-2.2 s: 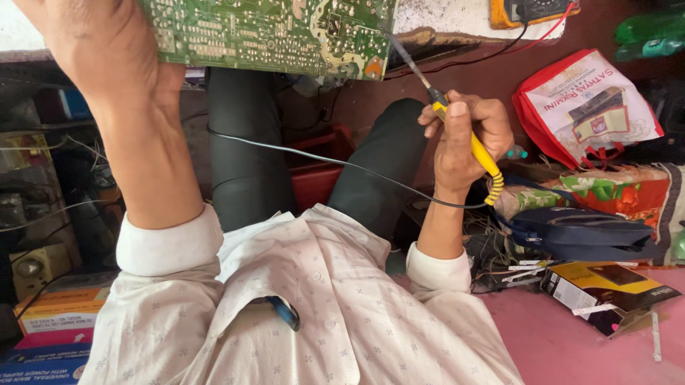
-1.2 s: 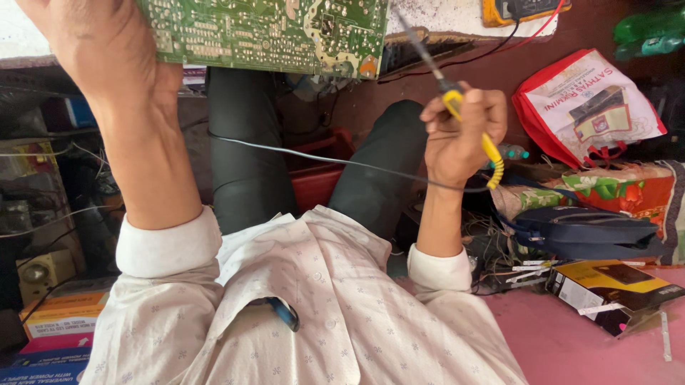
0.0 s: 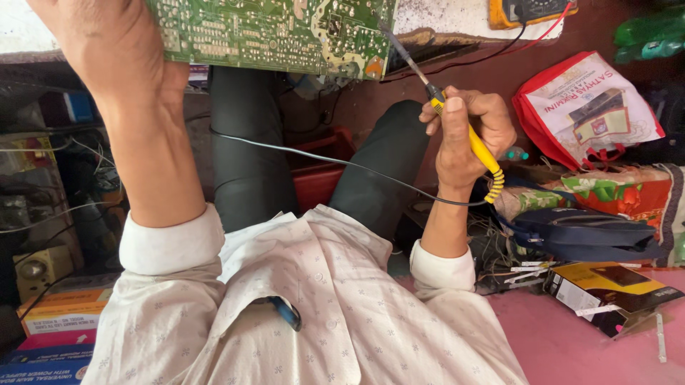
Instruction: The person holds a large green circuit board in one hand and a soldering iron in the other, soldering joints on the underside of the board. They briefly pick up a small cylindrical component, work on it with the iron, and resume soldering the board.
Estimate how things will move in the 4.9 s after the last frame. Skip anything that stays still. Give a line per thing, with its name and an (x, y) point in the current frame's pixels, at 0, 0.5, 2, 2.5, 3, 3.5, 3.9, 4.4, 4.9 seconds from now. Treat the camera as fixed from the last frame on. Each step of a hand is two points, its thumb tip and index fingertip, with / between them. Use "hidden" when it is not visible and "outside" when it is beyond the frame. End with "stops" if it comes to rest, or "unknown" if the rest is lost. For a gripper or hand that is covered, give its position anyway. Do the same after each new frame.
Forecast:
yellow soldering iron: (441, 105) (462, 78) (457, 102) (443, 99) (442, 97) (477, 92) (462, 75) (443, 100) (438, 92)
right hand: (457, 99)/(456, 106) (478, 54)/(475, 83) (482, 98)/(473, 102) (459, 89)/(459, 103) (456, 82)/(456, 95) (500, 86)/(484, 87) (485, 74)/(470, 72) (464, 91)/(456, 95) (453, 76)/(451, 99)

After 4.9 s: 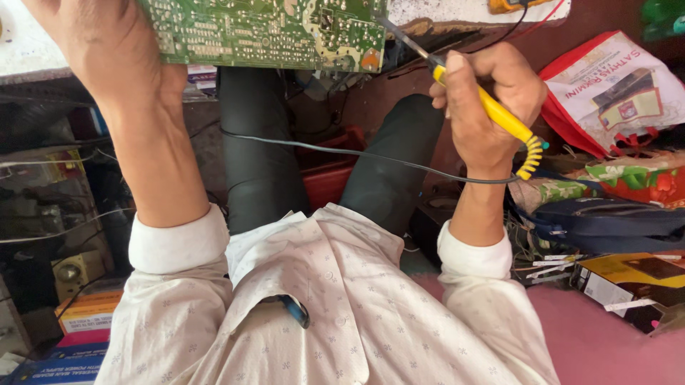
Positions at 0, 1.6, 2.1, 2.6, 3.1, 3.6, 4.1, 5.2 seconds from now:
yellow soldering iron: (445, 77) (445, 92) (444, 90) (442, 85) (472, 64) (460, 91) (445, 86) (465, 65)
right hand: (460, 59)/(460, 84) (464, 80)/(460, 91) (465, 76)/(460, 89) (461, 66)/(458, 83) (491, 59)/(479, 60) (485, 84)/(476, 89) (463, 74)/(464, 89) (491, 63)/(478, 61)

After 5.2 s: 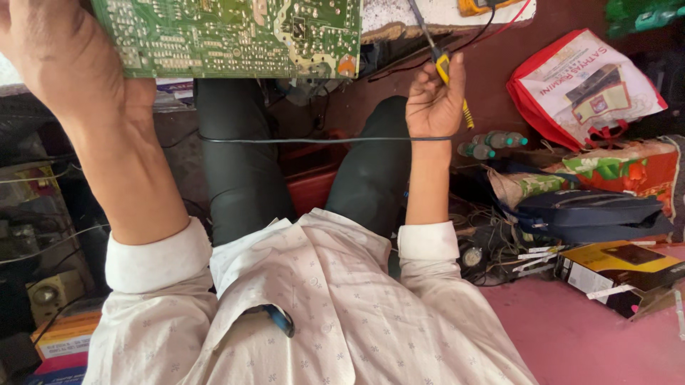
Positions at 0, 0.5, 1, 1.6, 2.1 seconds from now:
yellow soldering iron: (443, 66) (440, 92) (429, 87) (419, 82) (440, 62)
right hand: (468, 64)/(456, 63) (465, 84)/(453, 90) (448, 75)/(443, 82) (432, 65)/(433, 83) (465, 59)/(451, 58)

